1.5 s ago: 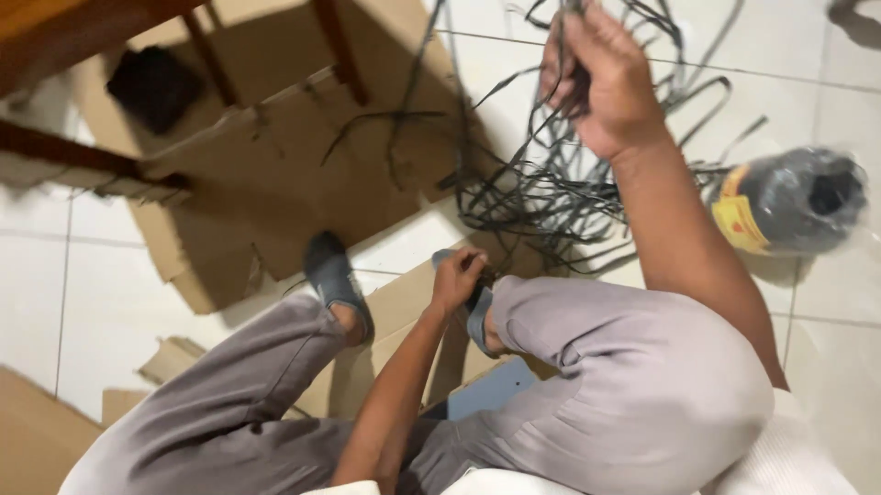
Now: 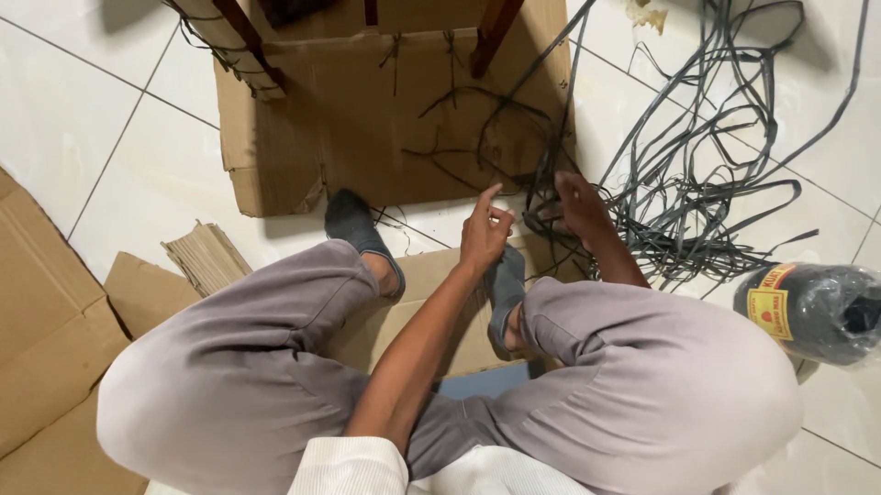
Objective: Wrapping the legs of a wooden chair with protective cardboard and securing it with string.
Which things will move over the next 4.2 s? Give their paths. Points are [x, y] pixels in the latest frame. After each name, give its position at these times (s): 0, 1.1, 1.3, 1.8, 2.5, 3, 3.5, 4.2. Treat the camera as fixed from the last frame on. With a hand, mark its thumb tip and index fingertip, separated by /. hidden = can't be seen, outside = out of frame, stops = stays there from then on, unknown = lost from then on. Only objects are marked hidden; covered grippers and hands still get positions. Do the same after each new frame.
short piece of black string: hidden [520, 126] [462, 45] [389, 53] [393, 106] [380, 87] [376, 53] [383, 71]
left hand: [513, 214]/[500, 185] [503, 105]/[504, 110] [481, 76]/[475, 79] [351, 42]/[350, 39] [369, 53]/[360, 51] [378, 55]/[370, 51] stops
right hand: [559, 177]/[553, 177] [553, 144]/[557, 164] [500, 117]/[485, 97] [422, 69]/[421, 77] [394, 99]/[392, 108] [385, 100]/[379, 102] [375, 19]/[377, 32] [383, 93]/[385, 92]

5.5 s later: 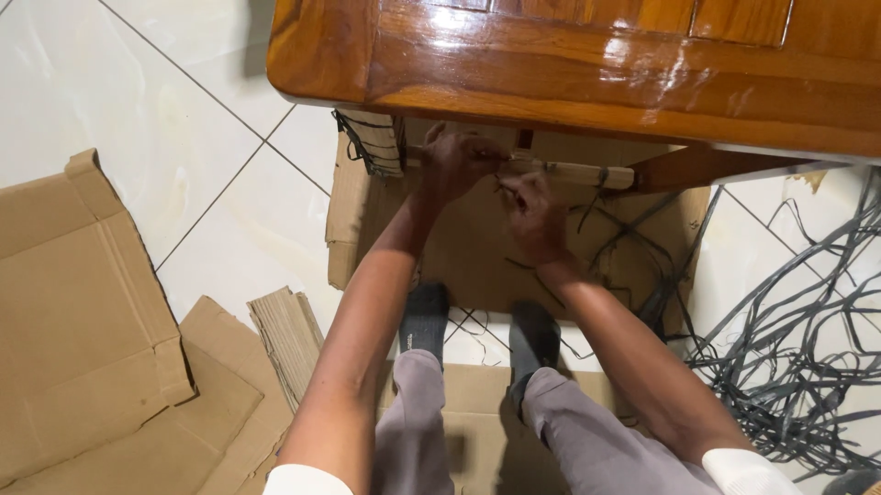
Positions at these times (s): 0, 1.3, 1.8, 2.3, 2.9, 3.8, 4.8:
short piece of black string: [498, 170] [499, 160] [497, 161] [497, 164] [497, 161] [497, 156] [493, 151]
left hand: [503, 162]/[502, 153] [496, 157]/[490, 148] [493, 160]/[487, 156] [484, 144]/[480, 140] [485, 146]/[478, 139] [490, 160]/[492, 147] [490, 156]/[488, 149]
right hand: [504, 190]/[503, 179] [506, 163]/[501, 159] [507, 161]/[501, 164] [508, 180]/[512, 183] [518, 176]/[511, 183] [500, 161]/[499, 155] [503, 161]/[501, 151]

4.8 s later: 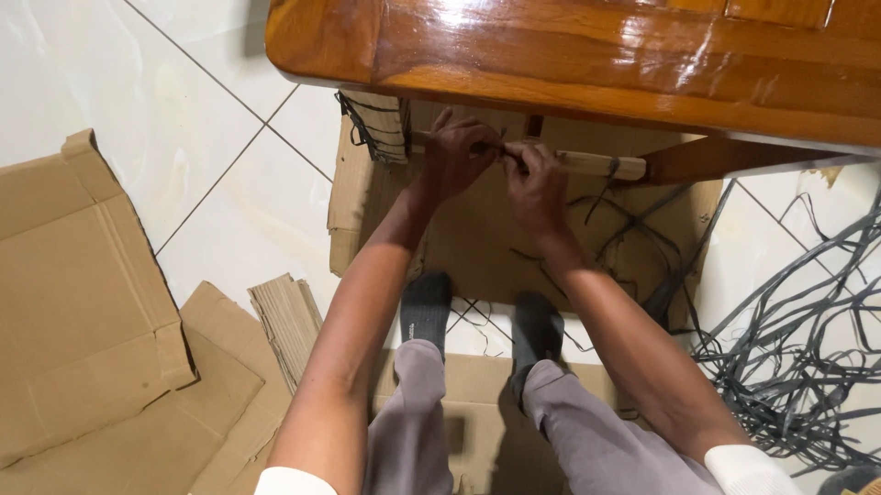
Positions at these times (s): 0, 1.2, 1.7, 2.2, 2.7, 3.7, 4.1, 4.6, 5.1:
short piece of black string: [558, 284] [558, 284] [558, 284] [558, 284] [558, 284] [522, 203] [490, 177] [476, 192] [476, 205]
left hand: [497, 150]/[494, 144] [494, 155]/[493, 146] [493, 150]/[491, 142] [495, 150]/[493, 144] [490, 158]/[492, 126] [502, 203]/[520, 201] [502, 182]/[494, 197] [469, 135]/[473, 106] [477, 134]/[470, 135]
right hand: [509, 156]/[507, 146] [506, 157]/[505, 150] [509, 170]/[512, 168] [506, 193]/[507, 189] [577, 209]/[578, 211] [530, 187]/[526, 199] [515, 195]/[508, 200] [485, 206]/[488, 218] [471, 160]/[465, 167]

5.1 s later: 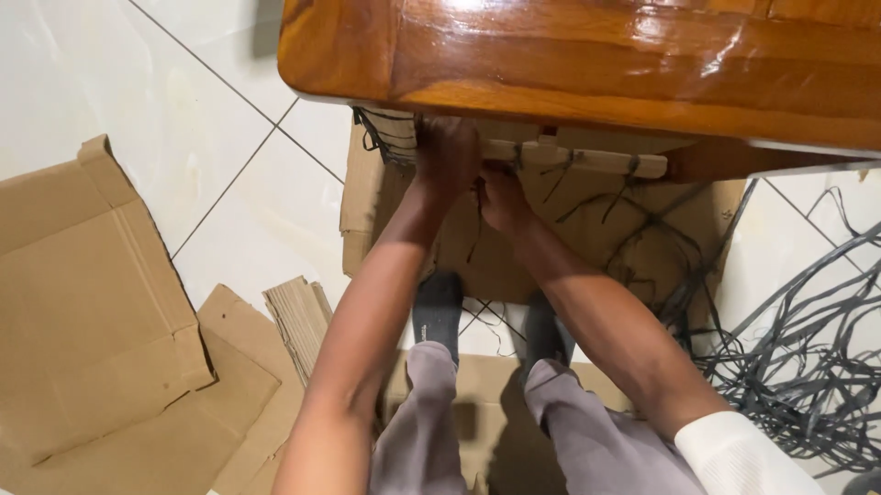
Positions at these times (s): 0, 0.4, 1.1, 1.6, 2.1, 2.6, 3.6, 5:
short piece of black string: [478, 206] [478, 198] [465, 163] [464, 168] [468, 151] [471, 151] [468, 134] [466, 160]
left hand: [479, 133]/[472, 135] [468, 134]/[466, 122] [462, 138]/[465, 121] [459, 143]/[461, 135] [461, 151]/[463, 138] [461, 147]/[463, 140] [460, 153]/[476, 134] [463, 136]/[463, 130]
right hand: [474, 159]/[467, 166] [472, 168]/[465, 169] [454, 172]/[454, 178] [474, 188]/[463, 171] [477, 155]/[469, 144] [480, 159]/[483, 153] [488, 89]/[468, 98] [464, 170]/[466, 185]

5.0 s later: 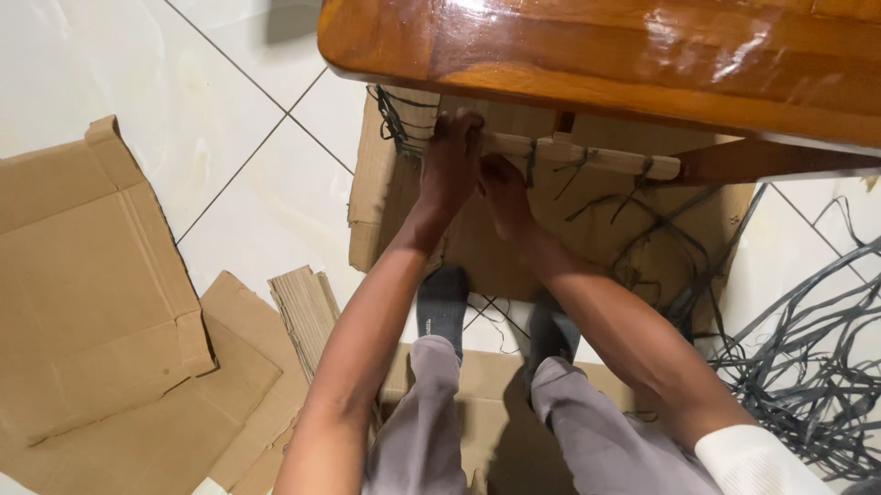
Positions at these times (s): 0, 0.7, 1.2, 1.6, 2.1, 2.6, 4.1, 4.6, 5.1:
short piece of black string: [478, 154] [487, 145] [491, 133] [487, 130] stops
left hand: [477, 129]/[478, 123] [482, 146]/[490, 136] [480, 140]/[480, 135] [476, 139]/[480, 128] [472, 133]/[476, 123] [477, 143]/[478, 132] [477, 134]/[476, 118] [476, 134]/[469, 114] [477, 131]/[469, 95]
right hand: [475, 164]/[477, 179] [491, 157]/[492, 149] [494, 132]/[509, 131] [488, 141]/[487, 131] [489, 142]/[479, 134] [492, 137]/[485, 133] [493, 162]/[487, 140] [488, 147]/[487, 141] [491, 143]/[487, 135]

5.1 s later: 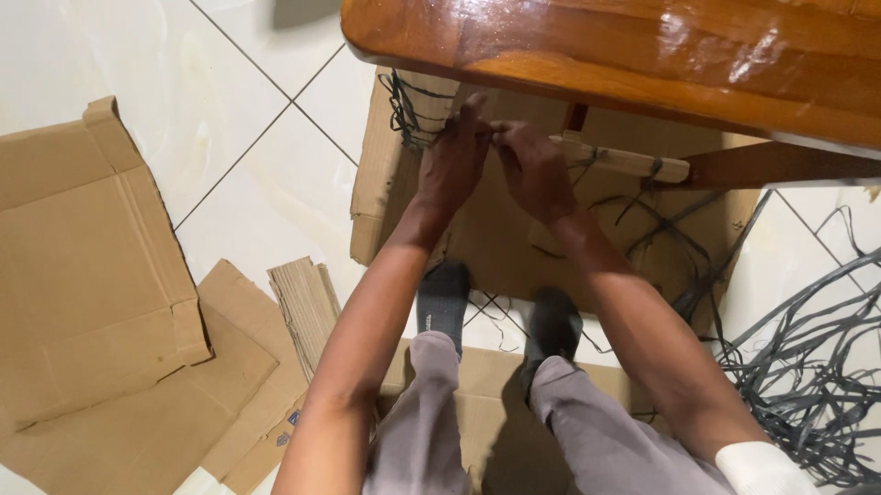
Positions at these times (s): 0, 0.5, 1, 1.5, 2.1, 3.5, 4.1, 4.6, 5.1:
short piece of black string: [548, 253] [548, 253] [548, 253] [548, 253] [548, 253] [554, 247] [638, 264] [657, 272] hidden
left hand: [486, 131]/[479, 94] [484, 136]/[474, 98] [480, 131]/[475, 113] [476, 138]/[479, 132] [478, 141]/[482, 131] [476, 162]/[485, 119] [474, 259]/[470, 221] [481, 283]/[486, 264] [497, 314]/[502, 296]
right hand: [501, 144]/[497, 136] [497, 125]/[506, 122] [492, 143]/[490, 129] [489, 136]/[493, 131] [489, 134]/[495, 133] [538, 250]/[550, 225] [639, 245]/[642, 243] [651, 256]/[662, 247] [649, 242]/[658, 215]

